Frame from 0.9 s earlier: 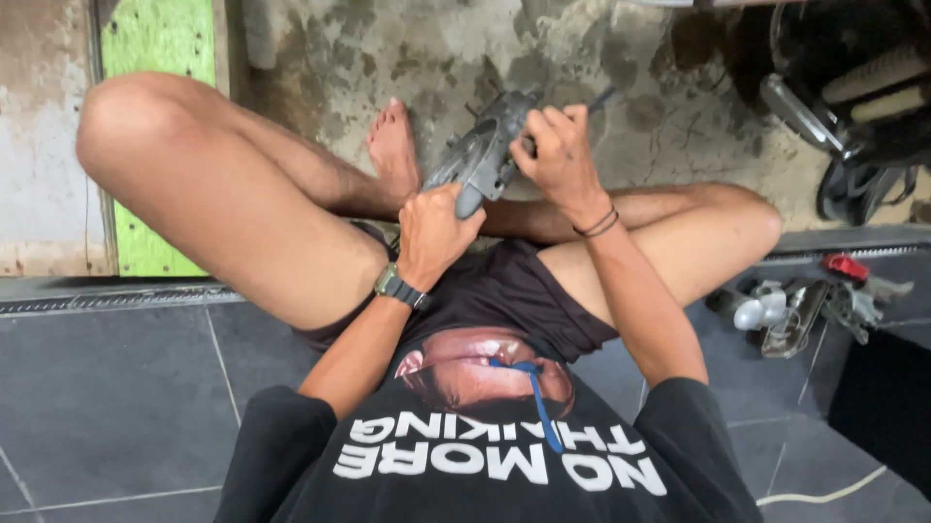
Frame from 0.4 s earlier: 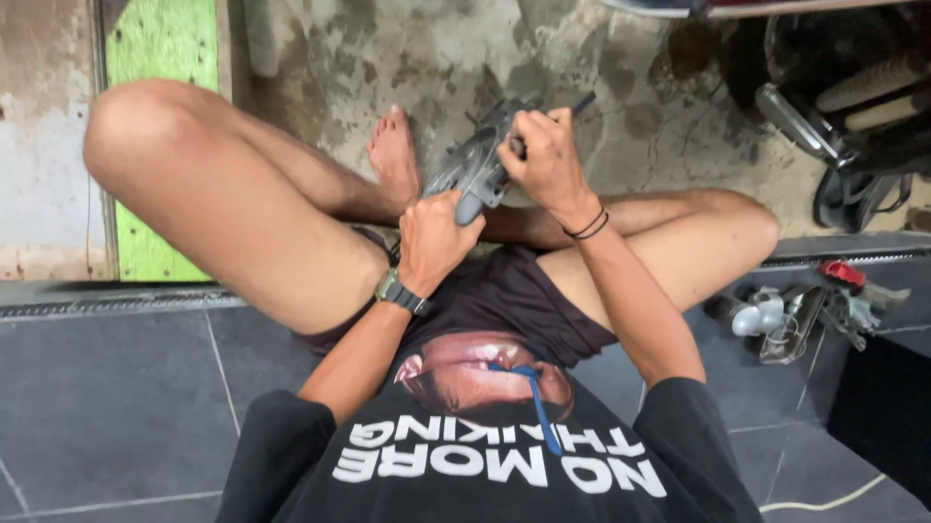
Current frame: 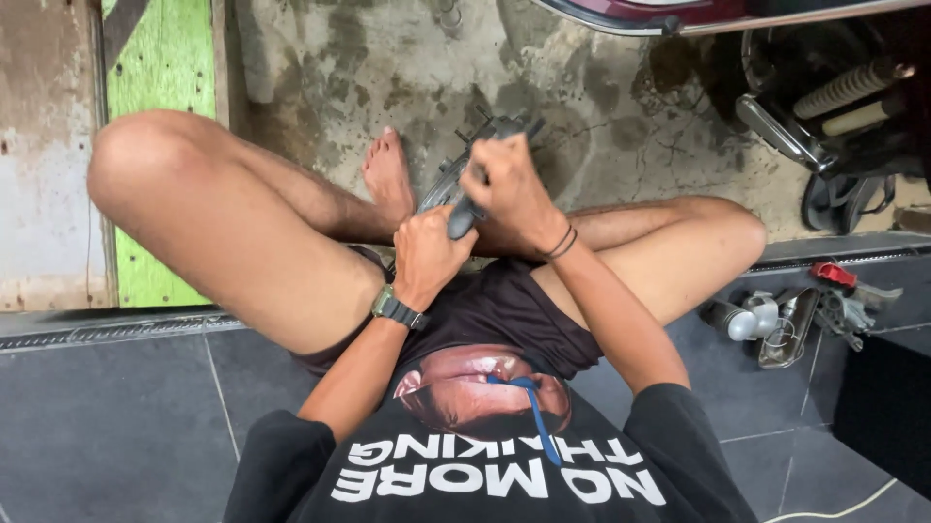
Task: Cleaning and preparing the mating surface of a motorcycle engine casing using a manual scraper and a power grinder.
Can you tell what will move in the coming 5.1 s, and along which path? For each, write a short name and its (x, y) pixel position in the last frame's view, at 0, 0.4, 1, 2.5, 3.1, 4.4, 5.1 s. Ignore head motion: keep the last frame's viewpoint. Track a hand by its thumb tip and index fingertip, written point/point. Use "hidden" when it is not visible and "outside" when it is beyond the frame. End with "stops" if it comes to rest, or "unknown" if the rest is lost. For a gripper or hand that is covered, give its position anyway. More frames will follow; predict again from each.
thin dark hand scraper: (512, 148) (530, 137) (529, 140) (534, 130) (575, 78) (532, 144) (557, 148)
right hand: (463, 176)/(479, 179) (480, 164)/(495, 167) (482, 158)/(496, 159) (481, 150)/(501, 154) (513, 68)/(527, 17) (484, 158)/(496, 149) (504, 158)/(518, 155)

